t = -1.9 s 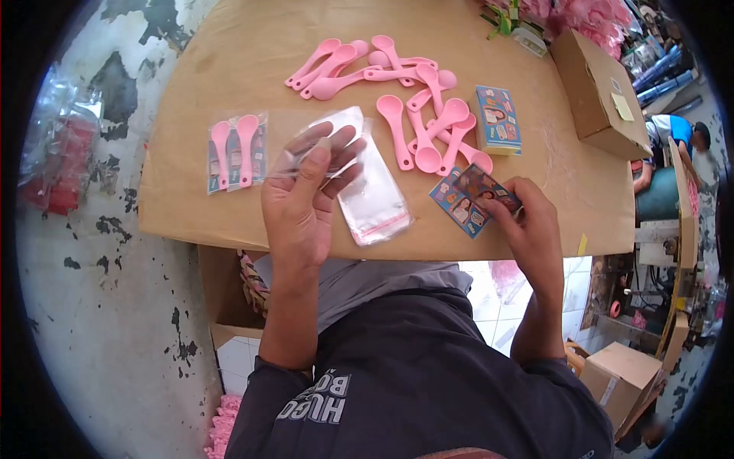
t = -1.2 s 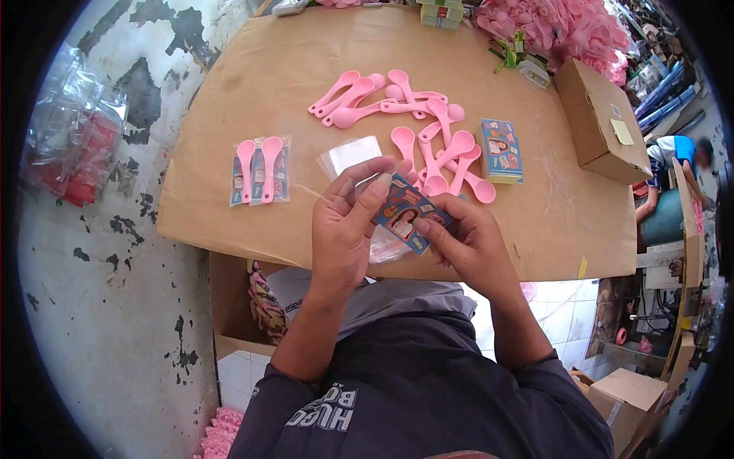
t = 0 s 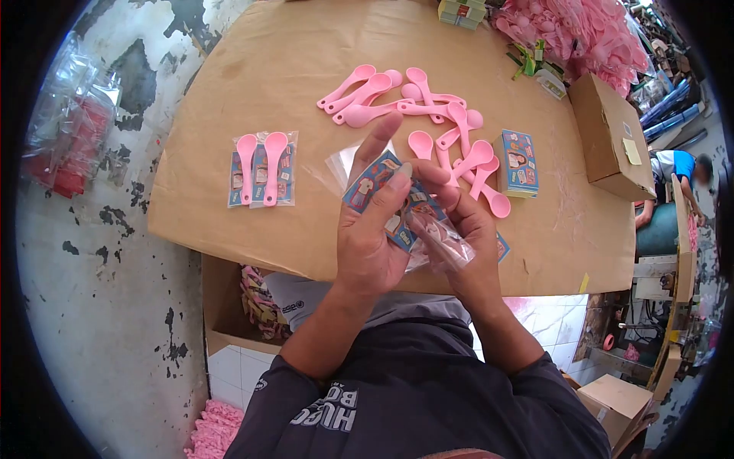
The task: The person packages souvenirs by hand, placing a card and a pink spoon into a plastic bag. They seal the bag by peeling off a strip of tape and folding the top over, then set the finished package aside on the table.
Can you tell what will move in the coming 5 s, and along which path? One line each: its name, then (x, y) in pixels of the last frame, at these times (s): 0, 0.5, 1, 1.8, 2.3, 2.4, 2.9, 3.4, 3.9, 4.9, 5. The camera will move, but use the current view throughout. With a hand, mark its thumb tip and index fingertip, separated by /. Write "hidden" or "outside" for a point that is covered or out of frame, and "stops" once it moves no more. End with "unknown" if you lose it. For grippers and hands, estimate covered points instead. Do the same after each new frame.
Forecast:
blue printed card: (390, 201) (353, 194) (308, 202) (291, 182) (332, 175) (340, 179) (386, 195) (378, 187) (467, 208) (445, 244) (446, 245)
clear plastic bag: (411, 216) (359, 198) (311, 205) (295, 184) (352, 189) (361, 192) (394, 206) (391, 206) (467, 208) (453, 225) (453, 226)
pink plastic spoon: (423, 155) (423, 155) (418, 163) (460, 170) (390, 208) (380, 200) (383, 174) (372, 171) (476, 195) hidden hidden
left hand: (396, 176)/(387, 115) (361, 166)/(373, 143) (291, 177)/(308, 148) (256, 164)/(281, 133) (301, 150)/(336, 120) (312, 152)/(350, 124) (385, 164)/(410, 144) (363, 146)/(404, 132) (387, 167)/(414, 146) (453, 232)/(450, 163) (455, 236)/(454, 166)
right hand: (413, 216)/(432, 216) (414, 238)/(412, 229) (427, 187)/(440, 177) (451, 192)/(463, 187) (427, 239)/(415, 220) (427, 236)/(415, 208) (416, 223)/(444, 207) (483, 205)/(489, 193) (468, 216)/(471, 178) (482, 176)/(486, 159) (484, 174)/(489, 159)

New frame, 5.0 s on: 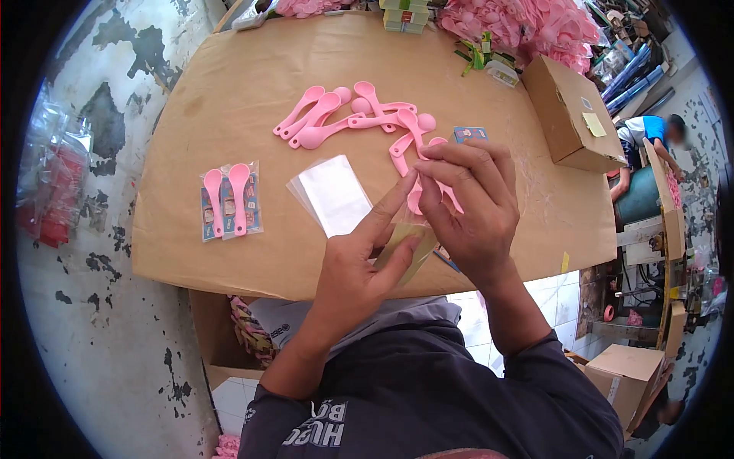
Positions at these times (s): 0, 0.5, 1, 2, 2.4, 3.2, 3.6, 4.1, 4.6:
blue printed card: (405, 249) (389, 236) (391, 228) (406, 244) (394, 215) (347, 224) (241, 183) (235, 195) (235, 189)
clear plastic bag: (407, 229) (389, 229) (391, 224) (406, 246) (394, 215) (348, 225) (245, 182) (235, 194) (235, 186)
pink plastic spoon: hidden hidden hidden hidden (391, 191) (374, 240) (234, 180) (229, 187) (231, 180)
blue printed card: (447, 257) (447, 257) (447, 257) (447, 257) (447, 257) (447, 257) (447, 257) (447, 257) (451, 240)
left hand: (412, 239)/(400, 172) (389, 215)/(391, 189) (374, 208)/(380, 185) (373, 222)/(368, 205) (380, 230)/(382, 198) (318, 220)/(336, 189) (234, 190)/(232, 169) (209, 214)/(219, 193) (265, 216)/(272, 189)
right hand: (430, 175)/(430, 159) (528, 152)/(532, 150) (422, 196)/(413, 186) (429, 219)/(428, 212) (417, 233)/(423, 187) (439, 263)/(437, 255) (564, 164)/(592, 139) (577, 153)/(587, 139) (461, 249)/(471, 220)

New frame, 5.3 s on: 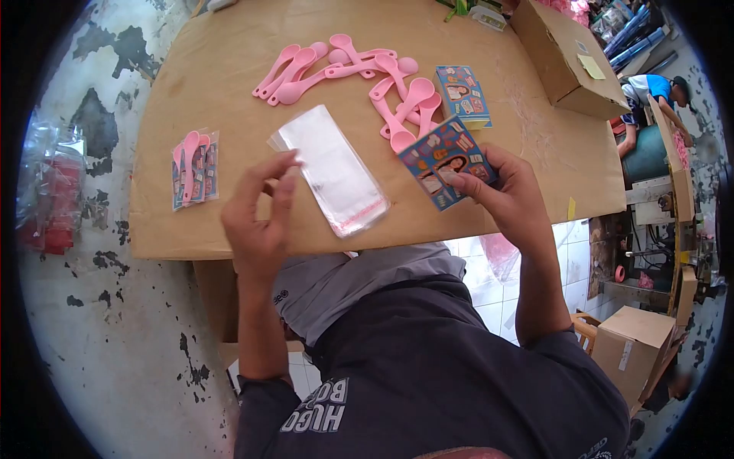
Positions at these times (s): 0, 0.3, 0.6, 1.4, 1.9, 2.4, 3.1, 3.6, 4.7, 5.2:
blue printed card: (448, 163) (395, 160) (382, 129) (339, 147) (384, 111) (326, 196) (352, 150) (356, 140) (359, 147) (360, 183)
blue printed card: hidden hidden (375, 160) (362, 144) (355, 135) stops
clear plastic bag: hidden hidden hidden (313, 173) (270, 181) (255, 192) (255, 168) (269, 153) (261, 142) (287, 187)
left hand: (285, 173)/(287, 149) (383, 168)/(388, 155) (357, 134)/(358, 127) (294, 167)/(273, 170) (254, 165)/(256, 173) (230, 171)/(230, 171) (247, 152)/(248, 145) (270, 128)/(271, 123) (284, 135)/(287, 123) (308, 164)/(304, 140)
right hand: (452, 178)/(453, 162) (417, 161)/(407, 147) (390, 132)/(387, 127) (339, 148)/(345, 143) (387, 110)/(389, 105) (326, 195)/(331, 189) (349, 158)/(348, 149) (350, 138)/(351, 138) (358, 146)/(358, 146) (361, 193)/(356, 183)

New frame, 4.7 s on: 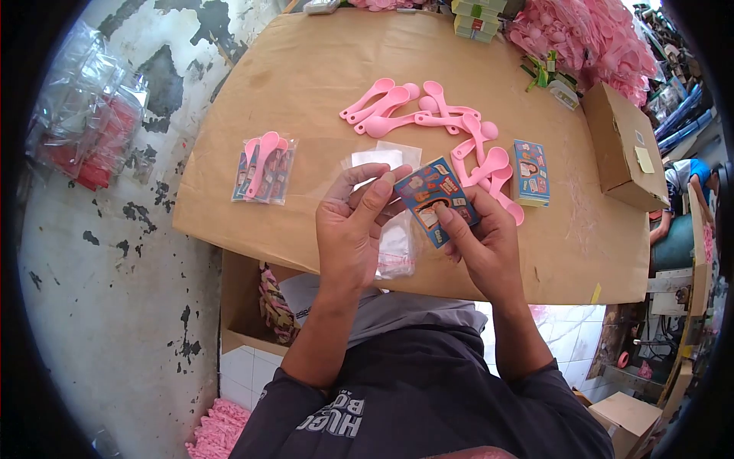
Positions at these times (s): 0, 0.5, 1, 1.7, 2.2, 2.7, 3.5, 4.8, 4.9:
blue printed card: (436, 201) (430, 241) (426, 230) (417, 242) (399, 222) (331, 228) (328, 201) (392, 205) (391, 207)
clear plastic bag: (356, 174) (373, 225) (438, 235) (437, 257) (398, 225) (342, 235) (336, 208) (403, 211) (402, 211)
pink plastic spoon: (461, 171) (461, 171) (461, 171) (461, 171) (461, 171) (461, 171) (495, 164) (387, 192) (388, 189)
left hand: (381, 176)/(383, 164) (401, 212)/(399, 187) (451, 242)/(453, 216) (413, 208)/(418, 168) (417, 203)/(430, 176) (310, 200)/(334, 178) (306, 177)/(330, 157) (355, 177)/(394, 152) (379, 179)/(407, 160)
right hand: (444, 207)/(441, 205) (437, 249)/(432, 237) (464, 251)/(468, 238) (434, 252)/(440, 251) (431, 242)/(463, 218) (478, 195)/(489, 178) (493, 172)/(495, 155) (434, 238)/(450, 213) (431, 234)/(452, 209)

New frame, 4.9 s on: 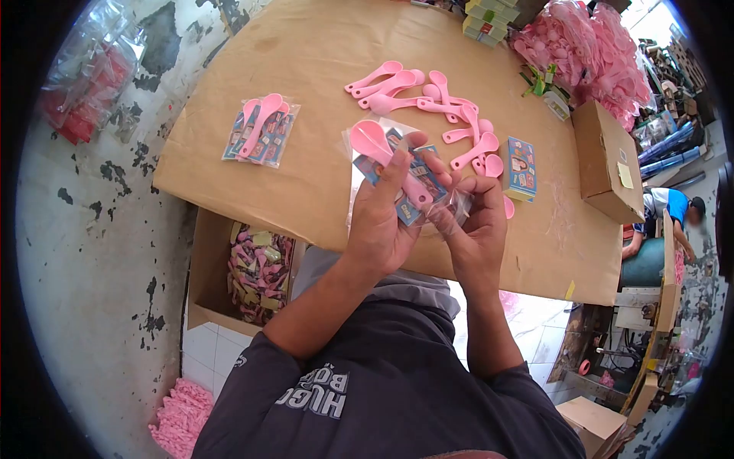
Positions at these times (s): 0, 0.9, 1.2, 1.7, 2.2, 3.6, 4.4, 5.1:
blue printed card: (399, 176) (434, 202) (430, 219) (432, 238) (441, 242) (429, 219) (311, 131) (304, 145)
clear plastic bag: (407, 181) (458, 226) (435, 211) (443, 221) (452, 230) (433, 219) (317, 126) (309, 134)
pink plastic spoon: (390, 162) (435, 185) (414, 255) (413, 271) hidden (428, 256) (318, 124) (309, 129)
left hand: (394, 145)/(419, 133) (404, 146)/(441, 143) (440, 199)/(448, 168) (447, 214)/(454, 157) (451, 232)/(458, 175) (399, 190)/(404, 185) (305, 140)/(303, 118) (370, 174)/(378, 193)
right hand: (435, 206)/(455, 185) (443, 205)/(443, 178) (449, 206)/(465, 159) (471, 183)/(483, 158) (517, 176)/(524, 166) (466, 187)/(460, 185) (415, 199)/(426, 167) (398, 214)/(402, 202)

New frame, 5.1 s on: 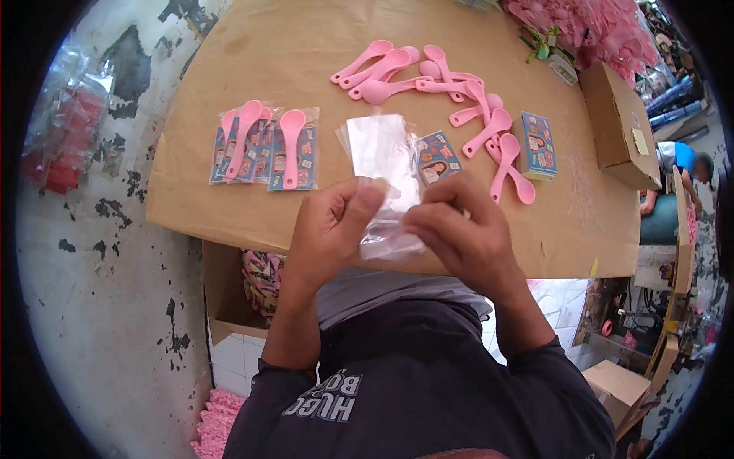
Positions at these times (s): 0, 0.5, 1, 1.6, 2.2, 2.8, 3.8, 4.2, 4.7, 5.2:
blue printed card: (436, 160) (436, 160) (436, 166) (455, 155) (419, 196) (406, 171) (403, 195) (391, 178) (326, 173) (316, 170)
clear plastic bag: (388, 193) (326, 172) (312, 159) (334, 164) (370, 172) (419, 168) (428, 219) (419, 216) (359, 204) (335, 188)
pink plastic spoon: (503, 165) (503, 165) (503, 165) (503, 165) (503, 165) (503, 165) (503, 165) (503, 165) (503, 165) (482, 165)
left hand: (375, 184)/(387, 200) (318, 152)/(323, 155) (308, 165)/(307, 147) (352, 165)/(350, 141) (390, 165)/(390, 138) (434, 186)/(436, 156) (405, 176)/(399, 107) (398, 181)/(414, 124) (311, 153)/(331, 124) (290, 155)/(315, 122)
right hand: (414, 226)/(417, 214) (420, 228)/(426, 220) (441, 195)/(456, 178) (461, 173)/(477, 167) (440, 202)/(434, 203) (459, 185)/(457, 177) (422, 201)/(450, 193) (416, 200)/(441, 178) (425, 243)/(428, 230) (480, 195)/(491, 182)

